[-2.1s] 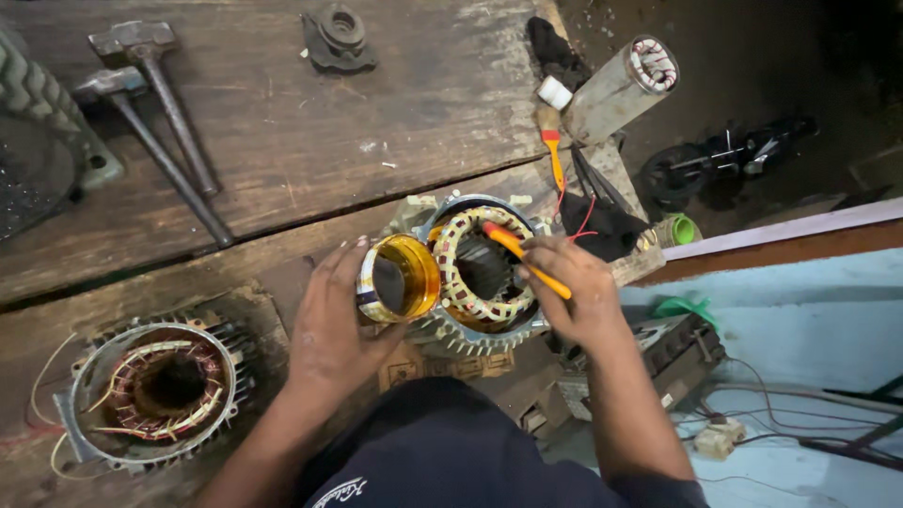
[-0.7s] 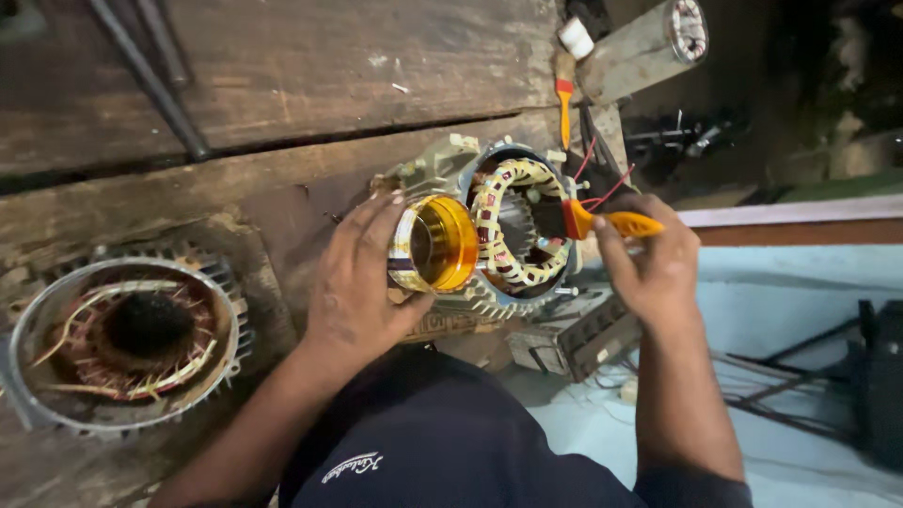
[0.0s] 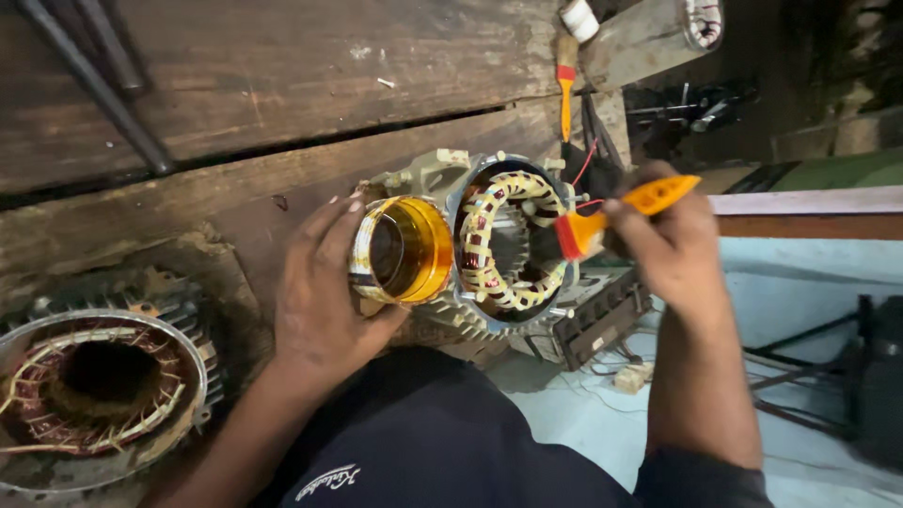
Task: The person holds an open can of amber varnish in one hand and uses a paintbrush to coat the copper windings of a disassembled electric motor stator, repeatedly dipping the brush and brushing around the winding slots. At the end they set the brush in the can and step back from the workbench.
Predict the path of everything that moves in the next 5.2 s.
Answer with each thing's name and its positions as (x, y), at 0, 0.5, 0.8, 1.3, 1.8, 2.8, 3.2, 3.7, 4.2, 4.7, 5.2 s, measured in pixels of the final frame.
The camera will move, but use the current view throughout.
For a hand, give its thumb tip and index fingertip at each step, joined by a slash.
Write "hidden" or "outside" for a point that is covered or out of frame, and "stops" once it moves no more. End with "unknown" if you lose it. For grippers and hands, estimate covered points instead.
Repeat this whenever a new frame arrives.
open can of amber varnish: (402, 251) (374, 286) (346, 302) (329, 298) (340, 300) (439, 402) (468, 398) (491, 380) (459, 367) (435, 346) (416, 347)
orange-handled paintbrush with red band: (600, 223) (587, 241) (570, 224) (568, 242) (557, 270) (553, 252) (551, 258) (554, 250) (547, 252) (606, 220) (627, 265)
left hand: (402, 300)/(354, 208) (408, 314)/(323, 256) (400, 318)/(282, 285) (386, 313)/(273, 286) (387, 318)/(293, 283) (459, 398)/(412, 412) (488, 398)/(439, 402) (496, 391)/(469, 380) (463, 394)/(433, 343) (436, 383)/(413, 303) (419, 384)/(393, 300)
right hand: (611, 207)/(615, 202) (607, 244)/(591, 235) (585, 229)/(565, 219) (590, 244)/(564, 232) (571, 273)/(566, 255) (560, 262)/(565, 247) (550, 272)/(559, 261) (555, 261)/(564, 249) (545, 270)/(553, 253) (630, 224)/(633, 213) (658, 269)/(666, 260)

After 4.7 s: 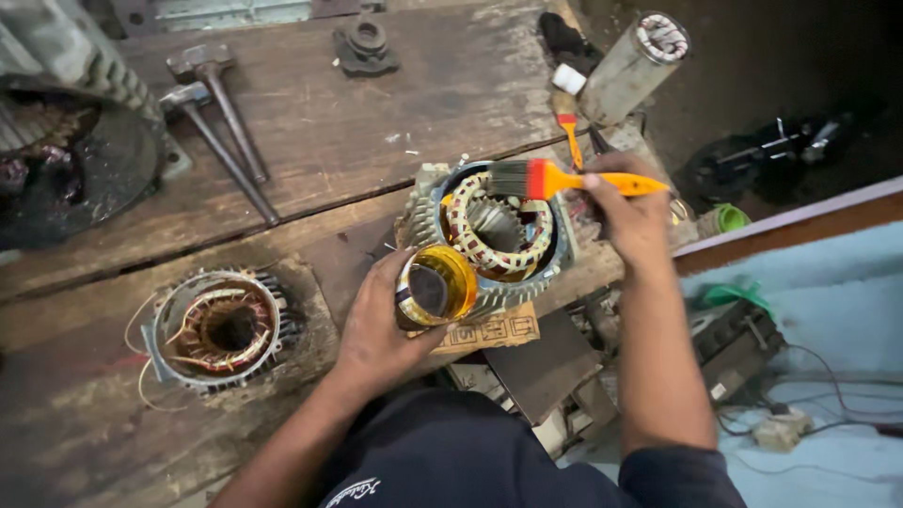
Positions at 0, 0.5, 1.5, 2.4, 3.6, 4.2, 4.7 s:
open can of amber varnish: (435, 288) (419, 287) (436, 284) (426, 275) (424, 275) (377, 278) (391, 294)
orange-handled paintbrush with red band: (567, 181) (601, 215) (522, 270) (521, 281) (520, 265) (572, 254) (564, 267)
left hand: (446, 326)/(407, 248) (431, 324)/(393, 247) (431, 324)/(414, 249) (426, 312)/(397, 238) (422, 311)/(400, 237) (407, 307)/(355, 244) (421, 318)/(371, 251)
right hand: (585, 177)/(590, 170) (626, 209)/(636, 203) (552, 261)/(553, 254) (552, 308)/(553, 292) (554, 283)/(550, 274) (637, 283)/(607, 269) (603, 295)/(596, 282)

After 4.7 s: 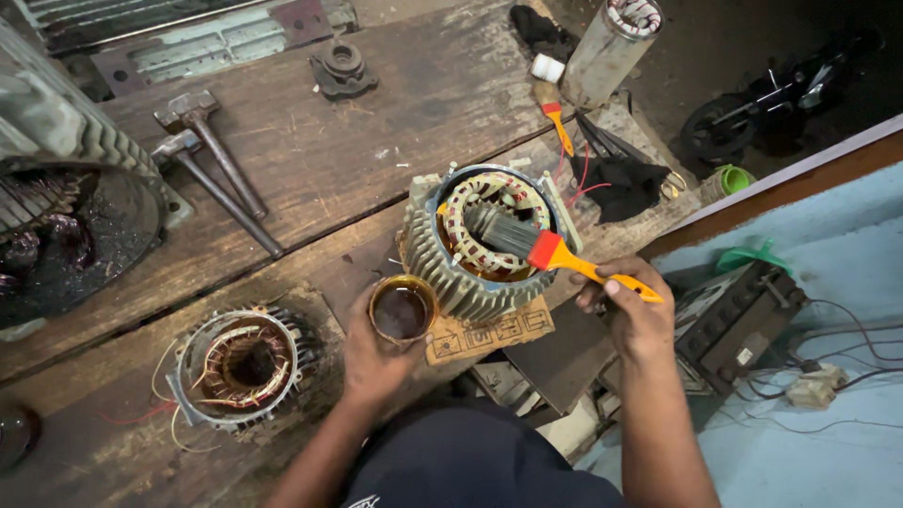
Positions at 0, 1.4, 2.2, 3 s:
open can of amber varnish: (402, 310) (446, 480) outside outside
orange-handled paintbrush with red band: (569, 260) (516, 474) outside outside
left hand: (434, 330)/(377, 271) outside/(414, 445) outside outside
right hand: (611, 283)/(603, 270) (547, 491)/(541, 465) outside outside

